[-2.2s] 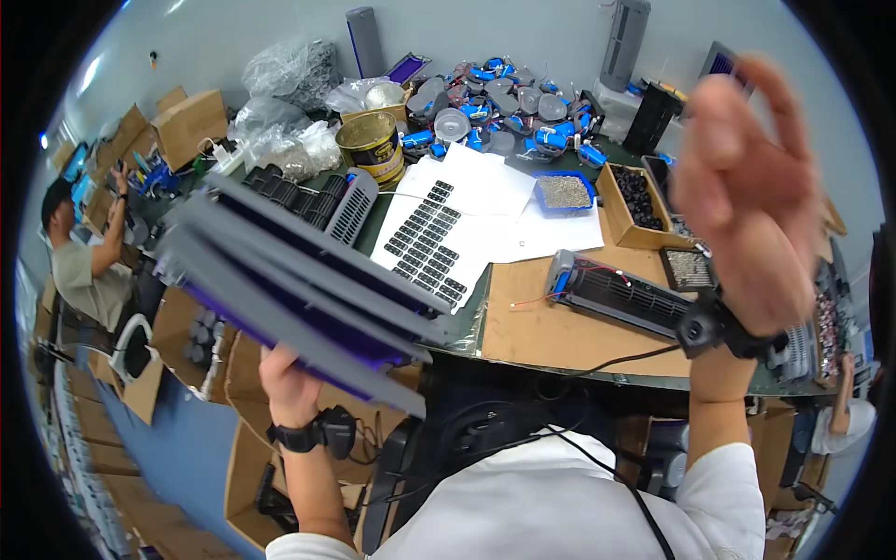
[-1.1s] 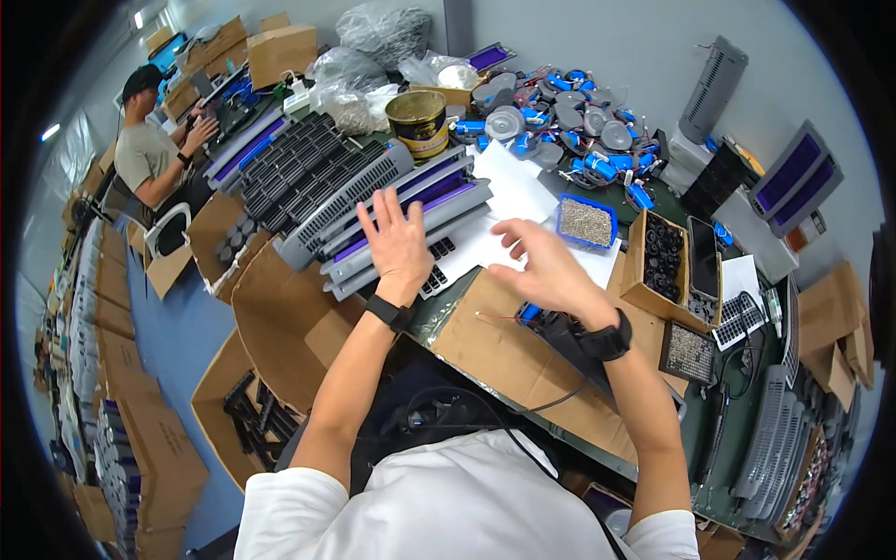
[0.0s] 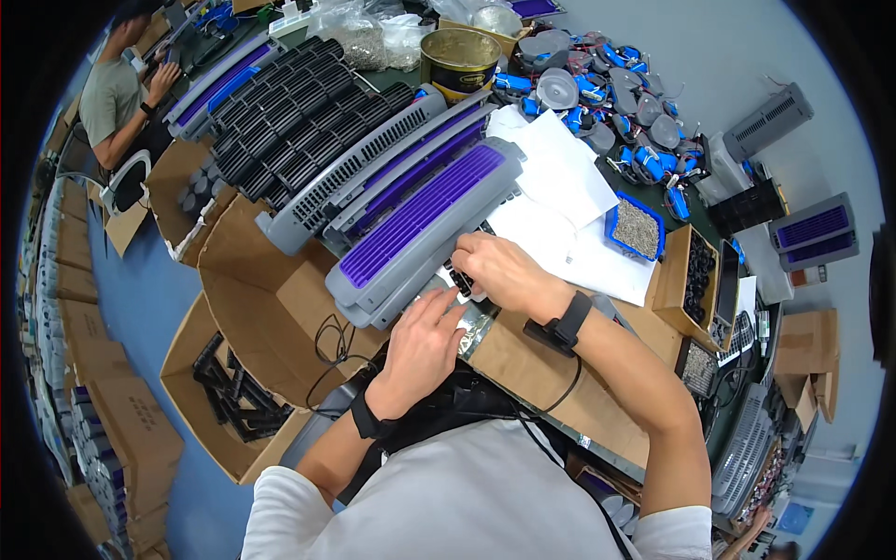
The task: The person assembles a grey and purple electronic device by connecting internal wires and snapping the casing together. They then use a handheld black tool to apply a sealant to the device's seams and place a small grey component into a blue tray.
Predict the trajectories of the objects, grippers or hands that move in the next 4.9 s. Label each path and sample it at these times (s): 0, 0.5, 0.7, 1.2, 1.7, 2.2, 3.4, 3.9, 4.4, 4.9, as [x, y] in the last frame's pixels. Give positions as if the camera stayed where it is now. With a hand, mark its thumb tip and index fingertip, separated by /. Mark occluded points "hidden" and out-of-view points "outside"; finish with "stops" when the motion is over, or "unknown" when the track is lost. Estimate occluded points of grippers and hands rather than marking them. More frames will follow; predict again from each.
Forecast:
grey panel with purple grille: [424, 221] [424, 221] [434, 217] [440, 219] [427, 321] [429, 327] [504, 322] [557, 319] [518, 329] [518, 329]
grey panel with purple grille: [427, 263] [427, 263] [427, 263] [427, 263] [427, 263] [427, 263] [427, 263] [427, 263] [434, 252] [376, 285]
left hand: [459, 332]/[461, 308] [425, 293]/[422, 270] [392, 304]/[365, 235] [405, 294]/[370, 227] [353, 389]/[349, 323] [353, 394]/[347, 326] [413, 380]/[398, 312] [502, 378]/[492, 310] [384, 329]/[369, 252] [322, 389]/[302, 315]
right hand: [475, 277]/[468, 268] [481, 290]/[469, 271] [480, 288]/[468, 270] [492, 291]/[472, 277] [541, 249]/[537, 236] [526, 263]/[523, 260] [613, 264]/[607, 234] [655, 272]/[652, 250] [487, 267]/[473, 267] [472, 287]/[471, 285]

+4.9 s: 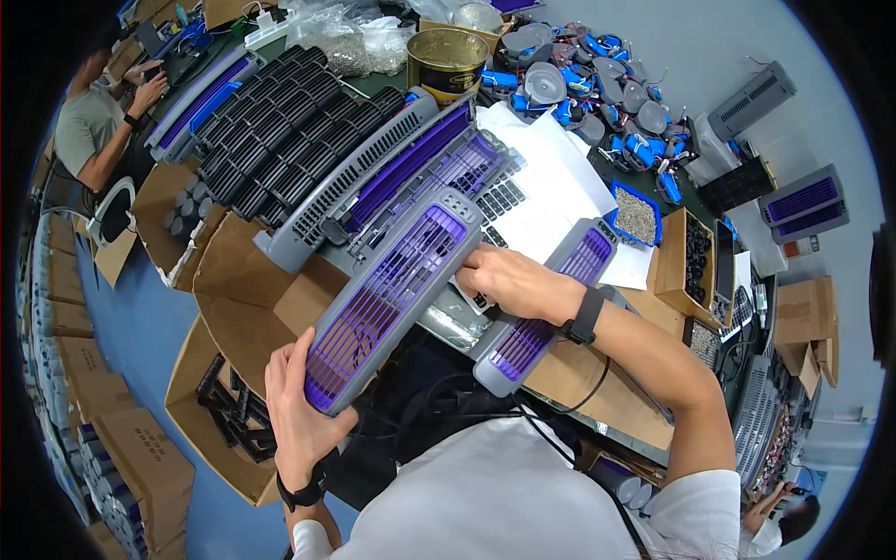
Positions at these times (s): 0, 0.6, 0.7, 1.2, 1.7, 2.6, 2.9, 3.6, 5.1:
grey panel with purple grille: [389, 297] [393, 324] [389, 322] [391, 316] [411, 337] [423, 352] [415, 344] [394, 299] [522, 224]
grey panel with purple grille: [448, 179] [448, 179] [448, 179] [448, 179] [448, 179] [448, 179] [448, 179] [448, 179] [475, 347]
white sheet of black labels: [497, 207] [497, 241] [494, 240] [503, 246] [522, 261] [498, 246] [498, 246] [503, 265] [485, 224]
left hand: [340, 406]/[313, 334] [336, 416]/[320, 346] [332, 414]/[316, 344] [327, 410]/[312, 335] [332, 425]/[324, 347] [341, 433]/[334, 361] [336, 429]/[322, 359] [341, 405]/[310, 335] [337, 377]/[404, 370]
right hand: [480, 288]/[479, 286] [520, 285]/[524, 283] [522, 278]/[526, 278] [567, 264]/[570, 259] [543, 254]/[550, 246] [523, 271]/[523, 259] [510, 260]/[506, 242] [540, 311]/[521, 287] [592, 260]/[596, 248]

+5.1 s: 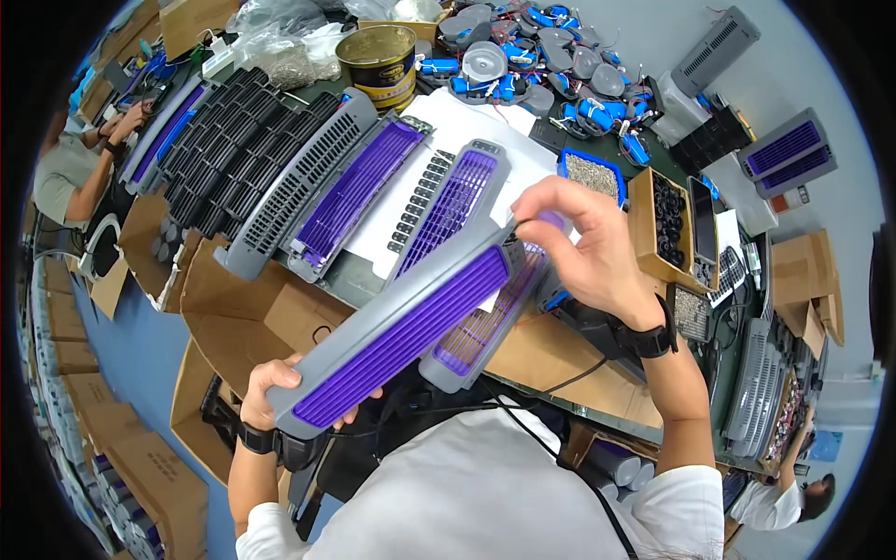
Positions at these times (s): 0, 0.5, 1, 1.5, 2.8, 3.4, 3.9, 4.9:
grey panel with purple grille: [399, 333] [385, 336] [381, 338] [378, 339] [373, 252] [408, 253] [393, 219] [393, 219]
grey panel with purple grille: [356, 193] [356, 193] [356, 193] [356, 193] [356, 193] [356, 193] [367, 183] [393, 305]
white sheet of black labels: [417, 210] [417, 210] [417, 210] [417, 210] [417, 210] [417, 210] [448, 264] [444, 224]
left hand: [288, 374]/[358, 364] [271, 376]/[360, 352] [272, 382]/[362, 355] [276, 386]/[363, 360] [295, 292]/[381, 279] [421, 307]/[380, 235] [349, 249]/[332, 209] [333, 391]/[336, 338]
right hand: [524, 230]/[525, 217] [506, 255]/[513, 241] [505, 253]/[494, 229] [504, 263]/[495, 247] [486, 187]/[504, 153] [460, 178]/[492, 157] [472, 251]/[458, 242] [547, 186]/[551, 158]

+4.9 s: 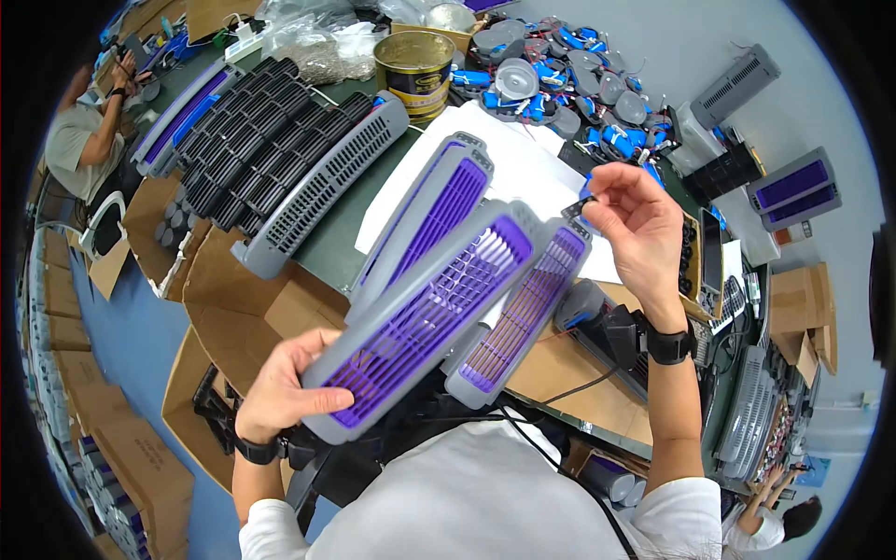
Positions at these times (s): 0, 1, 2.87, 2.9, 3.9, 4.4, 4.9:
grey panel with purple grille: [525, 308] [525, 308] [525, 308] [525, 308] [536, 324] [643, 513] [580, 396]
grey panel with purple grille: [431, 221] [431, 221] [451, 245] [442, 239] [496, 229] stops
grey panel with purple grille: [423, 316] [433, 357] [400, 212] [400, 205] [359, 193] stops
left hand: [356, 400]/[358, 345] [362, 414]/[366, 367] [379, 310]/[349, 249] [389, 320]/[369, 259] [479, 403]/[500, 331] [452, 450]/[446, 361] [550, 455]/[546, 255]
right hand: [580, 211]/[587, 185] [529, 283]/[532, 268] [425, 250]/[446, 224] [423, 250]/[443, 223] [557, 233]/[570, 211] [574, 486]/[594, 500] [607, 400]/[616, 401]

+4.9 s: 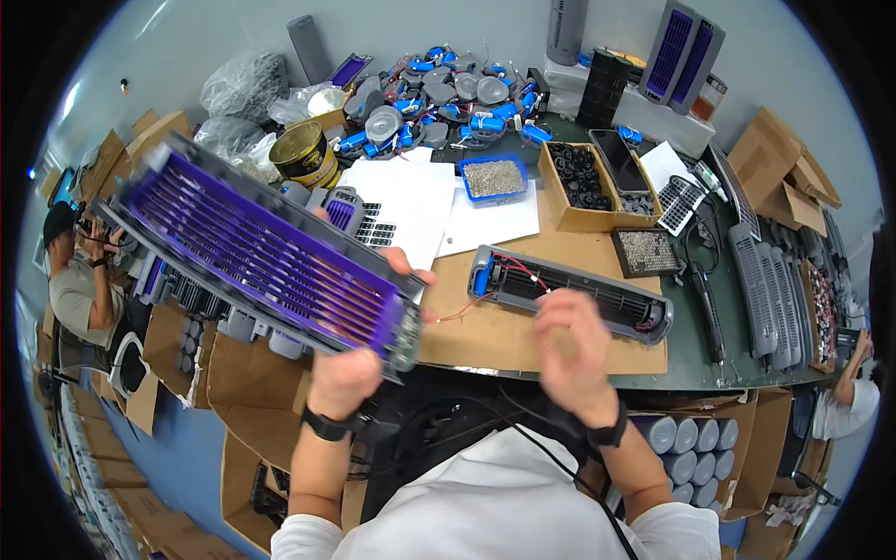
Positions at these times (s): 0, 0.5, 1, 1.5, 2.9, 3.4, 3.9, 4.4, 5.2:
grey panel with purple grille: [266, 255] [415, 207] [404, 230] [404, 230] [403, 262] [390, 242] [416, 158] [418, 150] [417, 144]
grey fan body with black rotor, blue battery and wires: [571, 294] [569, 316] [568, 304] [571, 306] [584, 310] stops
left hand: [381, 358]/[355, 225] [408, 265]/[427, 257] [468, 296]/[471, 252] [489, 330]/[487, 269] [395, 310]/[379, 294] [350, 263]/[408, 244] [436, 231]/[469, 208] [460, 248]/[480, 216] [476, 258]/[496, 228]
right hand: [540, 335]/[539, 329] [605, 293]/[596, 287] [480, 334]/[471, 308] [510, 322]/[512, 303] [530, 284]/[511, 273] [510, 280]/[499, 264] [497, 287]/[497, 274] [500, 285]/[521, 265] [500, 285]/[508, 267]

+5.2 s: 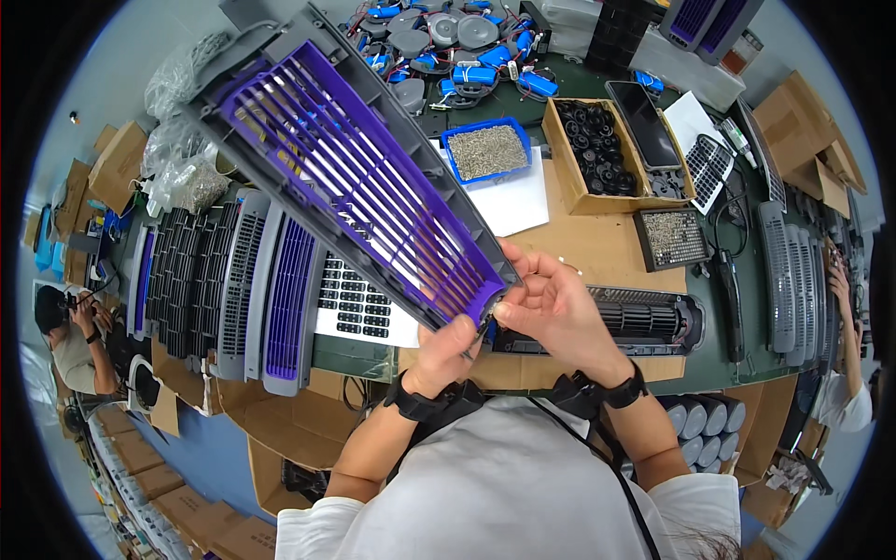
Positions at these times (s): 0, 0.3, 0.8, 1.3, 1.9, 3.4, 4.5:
grey panel with purple grille: [357, 182] [401, 173] [435, 169] [407, 183] [410, 215] [422, 221] [364, 180]
left hand: [466, 320]/[491, 242] [446, 311]/[475, 222] [491, 325]/[466, 242] [482, 323]/[459, 268] [471, 333]/[478, 246] [469, 344]/[479, 256] [454, 312]/[470, 224]
right hand: [500, 309]/[509, 283] [500, 324]/[495, 307] [505, 324]/[496, 307] [510, 326]/[512, 299] [548, 287]/[543, 279] [565, 289]/[563, 259] [508, 301]/[513, 279]

